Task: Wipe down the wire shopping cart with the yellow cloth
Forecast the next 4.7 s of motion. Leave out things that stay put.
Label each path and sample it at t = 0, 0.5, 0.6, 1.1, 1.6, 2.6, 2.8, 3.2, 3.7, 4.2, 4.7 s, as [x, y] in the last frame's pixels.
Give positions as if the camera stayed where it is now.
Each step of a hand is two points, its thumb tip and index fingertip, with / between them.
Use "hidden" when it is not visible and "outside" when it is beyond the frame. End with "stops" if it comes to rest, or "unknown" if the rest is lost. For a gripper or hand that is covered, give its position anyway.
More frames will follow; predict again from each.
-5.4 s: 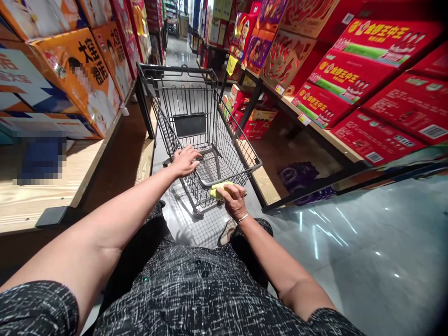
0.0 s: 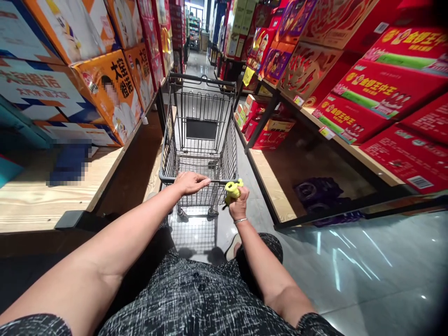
wire shopping cart: [200, 146] [198, 147] [198, 147] [197, 149] [200, 152] [232, 160] [234, 160] [236, 162] [238, 163] [239, 160] [241, 160]
yellow cloth: [232, 190] [232, 180] [235, 170] [226, 169] [219, 175] [252, 161] [230, 171] [197, 199] [208, 187] [203, 204] [222, 188]
left hand: [211, 180]/[208, 180] [212, 185]/[209, 181] [212, 186]/[210, 182] [210, 186]/[207, 185] [197, 183]/[194, 183] [191, 171]/[190, 183] [188, 165]/[189, 181] [192, 165]/[191, 181] [196, 174]/[184, 182] [205, 174]/[200, 186] [203, 175]/[199, 186]
right hand: [234, 200]/[233, 188] [238, 183]/[233, 173] [239, 174]/[233, 166] [231, 173]/[228, 169] [224, 181]/[223, 179] [257, 170]/[252, 158] [238, 179]/[230, 166] [195, 208]/[188, 205] [210, 196]/[203, 193] [204, 212]/[198, 210] [225, 192]/[218, 190]

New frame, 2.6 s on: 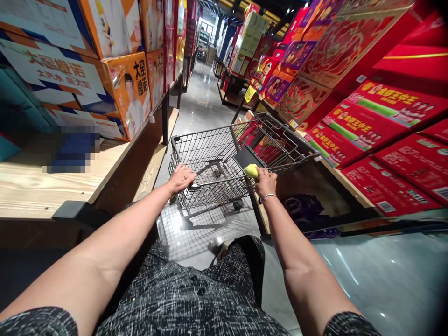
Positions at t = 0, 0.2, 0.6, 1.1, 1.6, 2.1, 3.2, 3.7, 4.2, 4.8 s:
wire shopping cart: [234, 168] [237, 169] [239, 171] [241, 172] [241, 169] [244, 169] [248, 171] [245, 169] [241, 175] [239, 170]
yellow cloth: [251, 172] [231, 179] [194, 202] [208, 192] [199, 208] [221, 194] [245, 183] [222, 178] [282, 183] [215, 188]
left hand: [196, 174]/[192, 185] [194, 168]/[192, 183] [198, 169]/[194, 183] [200, 178]/[188, 183] [209, 178]/[201, 189] [207, 179]/[201, 189] [201, 185]/[198, 181] [207, 188]/[206, 180] [202, 179]/[200, 170] [210, 169]/[209, 176]
right hand: [255, 180]/[251, 169] [238, 186]/[231, 173] [192, 211]/[185, 207] [209, 201]/[202, 197] [199, 216]/[193, 213] [224, 198]/[216, 195] [251, 188]/[243, 182] [231, 184]/[222, 175] [286, 193]/[282, 179] [217, 195]/[210, 191]

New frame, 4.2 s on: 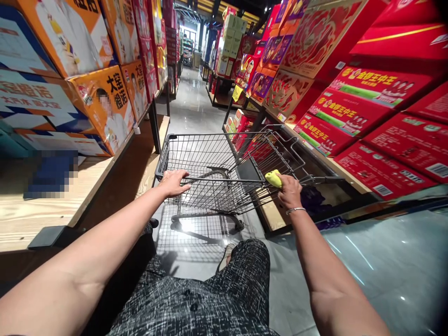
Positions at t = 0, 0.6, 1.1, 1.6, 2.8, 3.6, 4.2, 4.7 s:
wire shopping cart: [231, 175] [227, 171] [227, 173] [225, 171] [225, 172] [222, 173] stops
yellow cloth: [274, 179] [208, 192] [213, 202] [219, 193] [217, 186] [218, 209] [248, 204] [253, 194]
left hand: [192, 185]/[190, 176] [198, 174]/[199, 181] [189, 170]/[190, 177] [200, 175]/[200, 175] [211, 177]/[214, 177] [219, 179]/[221, 177] [209, 172]/[210, 174] [234, 194]/[240, 185]
right hand: [279, 188]/[273, 175] [211, 199]/[203, 196] [213, 209]/[206, 207] [220, 202]/[213, 199] [220, 192]/[213, 187] [222, 215]/[216, 210] [254, 212]/[246, 205] [255, 201]/[247, 194]

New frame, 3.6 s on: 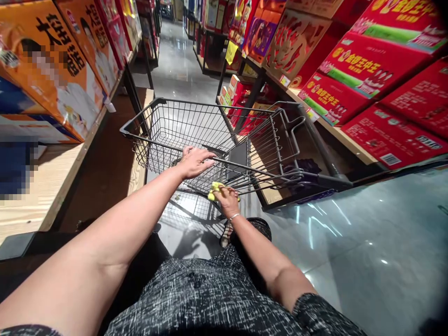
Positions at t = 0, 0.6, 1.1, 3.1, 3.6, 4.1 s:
wire shopping cart: [217, 154] [218, 154] [215, 154] [172, 145] stops
yellow cloth: [216, 191] [247, 186] [253, 175] hidden [263, 125] [192, 166]
left hand: [214, 161]/[217, 158] [202, 153]/[204, 156] [232, 177]/[238, 165] [169, 167]/[178, 171] [157, 162]/[170, 165] [156, 162]/[170, 163]
right hand: [220, 196]/[214, 192] [254, 193]/[246, 187] [256, 183]/[247, 175] unknown

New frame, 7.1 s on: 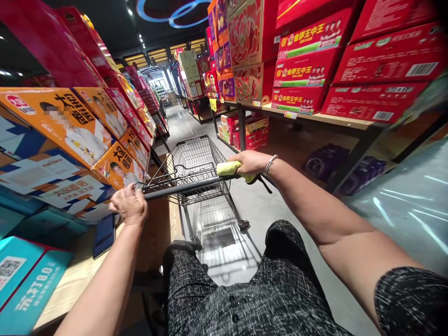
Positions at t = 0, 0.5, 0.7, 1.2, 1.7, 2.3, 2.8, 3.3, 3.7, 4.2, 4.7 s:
wire shopping cart: [198, 175] [199, 173] [200, 174] [197, 175] [191, 178] [192, 181] [202, 176] [220, 174] [221, 178] [214, 185] [214, 188]
yellow cloth: [229, 169] [223, 176] [216, 185] [219, 195] [228, 178] [237, 177] [223, 182] [207, 183] [217, 179] [232, 175] [215, 180]
left hand: [142, 189]/[140, 184] [199, 190]/[198, 183] [190, 191]/[190, 187] [203, 197]/[208, 195] [226, 202]/[217, 203] [232, 205]/[225, 206] [197, 205]/[202, 194] [177, 188]/[178, 189] [162, 189]/[163, 191] [158, 188]/[160, 181] [175, 186]/[174, 185]
right hand: [239, 173]/[230, 171] [235, 180]/[227, 178] [228, 190]/[219, 183] [223, 200]/[211, 188] [225, 181]/[223, 176] [232, 182]/[231, 175] [216, 188]/[219, 177] [208, 194]/[203, 179] [216, 191]/[212, 176] [232, 182]/[232, 169] [212, 183]/[213, 180]

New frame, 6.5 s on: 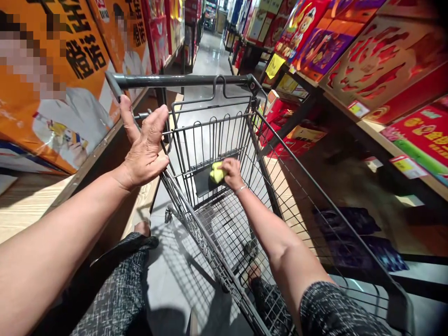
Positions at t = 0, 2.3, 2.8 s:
wire shopping cart: [238, 201] [246, 212] hidden
yellow cloth: [218, 173] [198, 221] hidden
left hand: [174, 156]/[169, 110] [182, 142]/[184, 116] unknown
right hand: [225, 171]/[218, 169] [195, 220]/[194, 203] unknown

